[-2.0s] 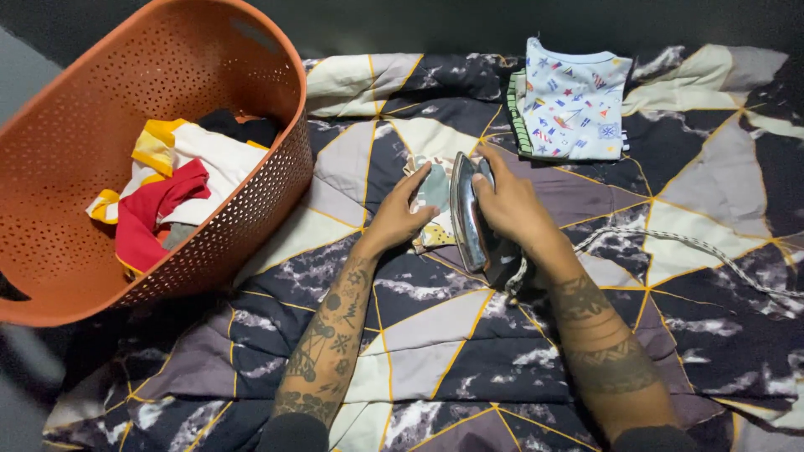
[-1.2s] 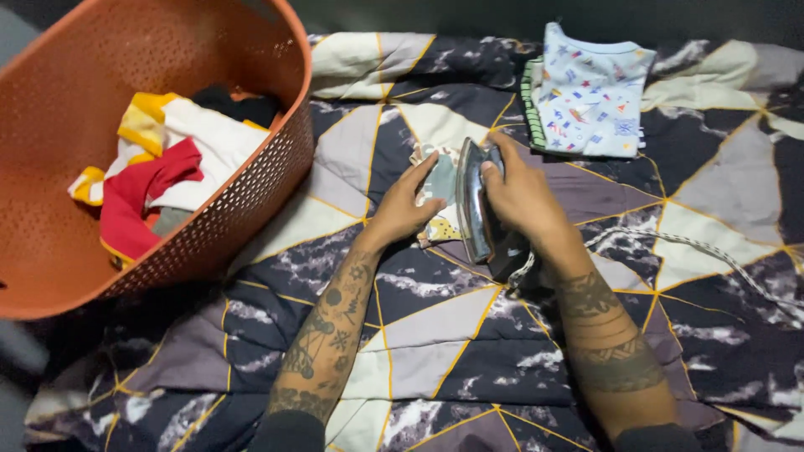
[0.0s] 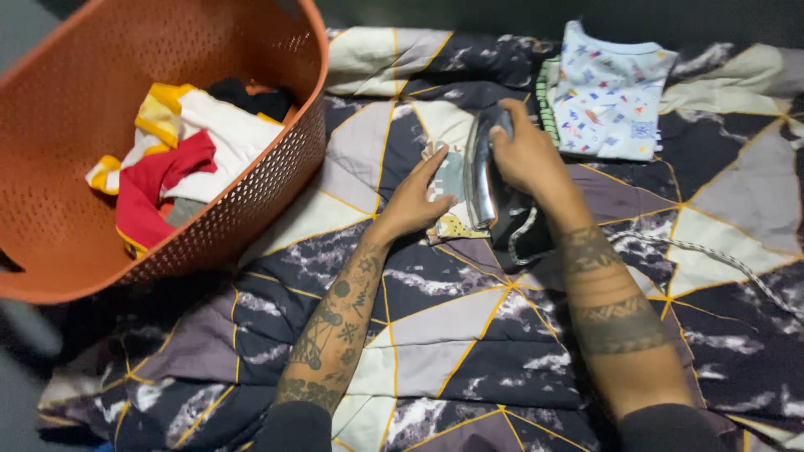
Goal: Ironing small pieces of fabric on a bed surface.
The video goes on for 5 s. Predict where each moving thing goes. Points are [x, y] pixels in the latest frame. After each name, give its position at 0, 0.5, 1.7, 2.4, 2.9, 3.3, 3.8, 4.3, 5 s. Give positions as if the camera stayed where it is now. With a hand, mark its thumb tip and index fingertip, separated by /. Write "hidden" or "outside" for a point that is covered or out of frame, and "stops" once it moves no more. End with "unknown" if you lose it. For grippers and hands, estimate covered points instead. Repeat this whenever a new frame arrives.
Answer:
grey corded clothes iron: [490, 173] [497, 206] [489, 191] [504, 204] [518, 205] [587, 151] [606, 146] stops
small folded animal-print cloth: [455, 195] [459, 195] [451, 194] [458, 196] [465, 195] [473, 198] [467, 195] [488, 194] [445, 237]
left hand: [452, 201]/[445, 146] [455, 201]/[446, 146] [447, 204]/[439, 149] [448, 204]/[440, 149] [451, 203]/[445, 151] [448, 208]/[441, 156] [443, 208]/[436, 154] [471, 187]/[505, 118] [470, 207]/[447, 195]
right hand: [498, 126]/[511, 98] [494, 176]/[503, 142] [493, 148]/[501, 117] [505, 167]/[512, 131] [519, 175]/[522, 186] [608, 166]/[614, 160] [604, 174]/[607, 183] [606, 166]/[604, 171] [608, 166]/[607, 169]

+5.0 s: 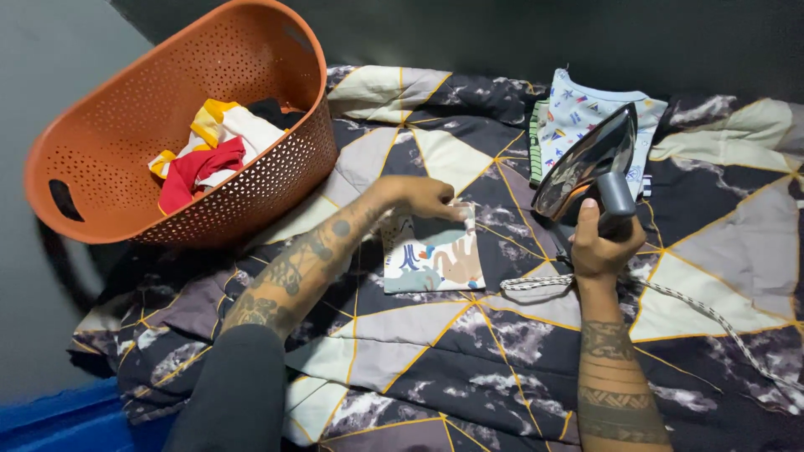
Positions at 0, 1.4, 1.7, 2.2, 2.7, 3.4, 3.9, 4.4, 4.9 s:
grey corded clothes iron: [593, 175] [544, 207] [488, 227] [468, 212] [452, 219] [443, 214] [448, 215] [447, 229] [446, 200]
small folded animal-print cloth: [433, 249] [422, 219] [404, 215] [428, 227] [435, 226] [424, 222] stops
left hand: [460, 225]/[447, 212] [370, 206]/[414, 181] [331, 202]/[395, 157] [412, 203]/[417, 177] [417, 199]/[422, 174] [412, 199]/[418, 177] [414, 200]/[419, 177] [412, 198]/[414, 172] [421, 206]/[421, 177]
right hand: [589, 199]/[593, 204] [571, 217]/[568, 214] [511, 215]/[504, 223] [476, 173]/[493, 177] [462, 187]/[467, 160] [450, 173]/[459, 153] [454, 174]/[464, 152] [447, 186]/[458, 163] [452, 161]/[461, 140]

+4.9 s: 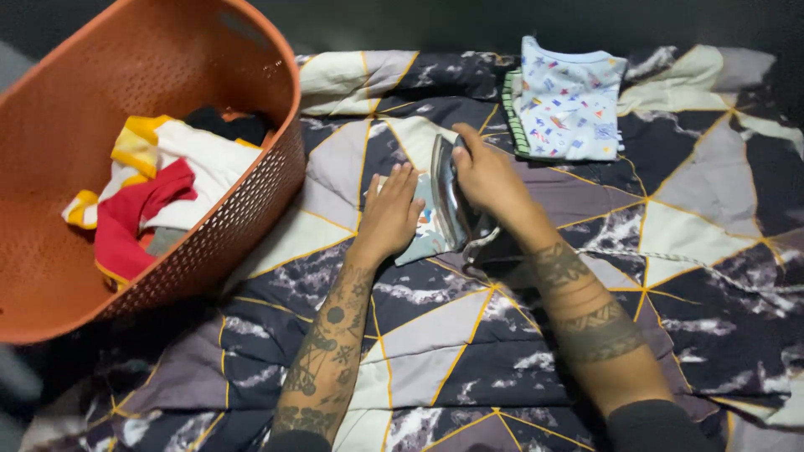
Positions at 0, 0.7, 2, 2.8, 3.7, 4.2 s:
grey corded clothes iron: [456, 192] [454, 228] [451, 188] [444, 191] [452, 218] [451, 200]
left hand: [419, 202]/[411, 172] [411, 202]/[408, 176] [409, 197]/[397, 171] stops
right hand: [458, 150]/[459, 125] [452, 190]/[452, 162] [452, 146]/[455, 121] [441, 145]/[442, 123] [451, 183]/[451, 157] [449, 159]/[451, 133]

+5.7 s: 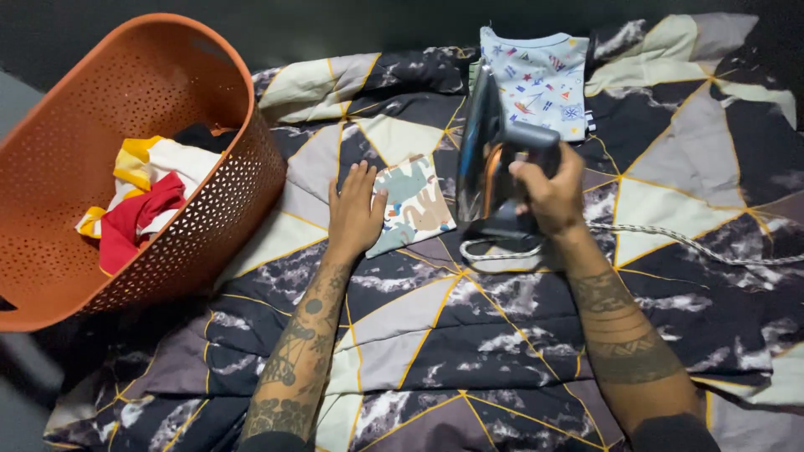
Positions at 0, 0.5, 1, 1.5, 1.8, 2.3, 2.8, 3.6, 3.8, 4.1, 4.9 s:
grey corded clothes iron: [500, 163] [531, 156] [528, 139] [525, 139] [528, 141] [531, 149] [530, 148] [458, 208] [444, 195] [441, 199] [435, 188]
small folded animal-print cloth: [406, 205] [395, 206] [388, 203] [388, 202] [391, 190] [434, 180] [414, 208] [415, 208] [416, 214] [409, 212] [407, 209]
left hand: [383, 193]/[373, 168] [372, 194]/[352, 169] [357, 207]/[324, 204] [348, 193]/[361, 206] [351, 171]/[341, 168] [443, 139]/[435, 125] [350, 201]/[380, 187] [387, 194]/[375, 171] [397, 201]/[372, 174] [428, 244]/[381, 182] [425, 248]/[377, 182]
right hand: [514, 168]/[522, 157] [547, 165]/[549, 159] [547, 154]/[547, 155] [546, 158]/[547, 154] [549, 156]/[551, 153] [552, 166]/[556, 167] [550, 163]/[551, 161] [449, 177]/[476, 176] [431, 161]/[457, 154] [426, 165]/[448, 148] [420, 151]/[449, 142]

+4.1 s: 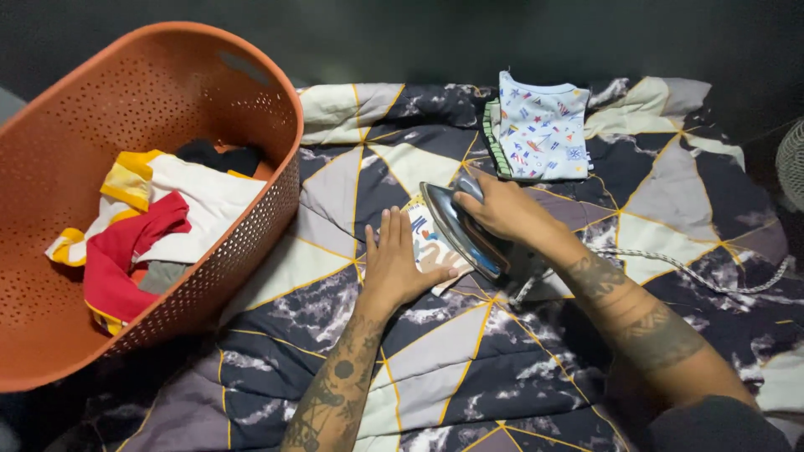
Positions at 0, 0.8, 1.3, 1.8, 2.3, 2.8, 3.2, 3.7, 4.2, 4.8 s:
grey corded clothes iron: [467, 229] [459, 217] [475, 239] [463, 225] [468, 231] [448, 216] [489, 242] [456, 216] [491, 242] [535, 171]
right hand: [457, 195]/[470, 178] [448, 181]/[469, 172] [465, 206]/[485, 205] [451, 194]/[470, 183] [458, 206]/[476, 205] [436, 181]/[460, 180] [484, 210]/[504, 208] [444, 183]/[465, 177] [485, 211]/[504, 207] [554, 164]/[548, 158]

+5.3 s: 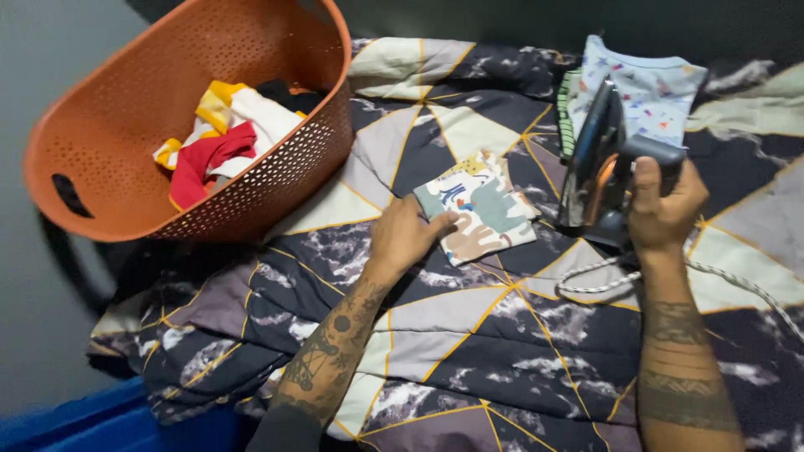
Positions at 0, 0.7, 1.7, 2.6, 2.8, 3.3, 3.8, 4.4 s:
grey corded clothes iron: [611, 166] [598, 171] [601, 169] [592, 180] [537, 207] [503, 186] [517, 221] [498, 181]
small folded animal-print cloth: [477, 207] [462, 204] [473, 189] [488, 202] [484, 205] [470, 211] [477, 207] [470, 207]
left hand: [457, 219]/[417, 207] [424, 190]/[431, 191] [523, 244]/[500, 220] [466, 199]/[446, 164] [467, 200]/[450, 166] [455, 203]/[451, 171] stops
right hand: [641, 159]/[642, 165] [629, 173]/[634, 165] [632, 175]/[632, 173] [625, 188]/[620, 180] [555, 188]/[552, 186] [504, 152]/[530, 160] [523, 197]/[553, 191] [496, 141]/[502, 104]

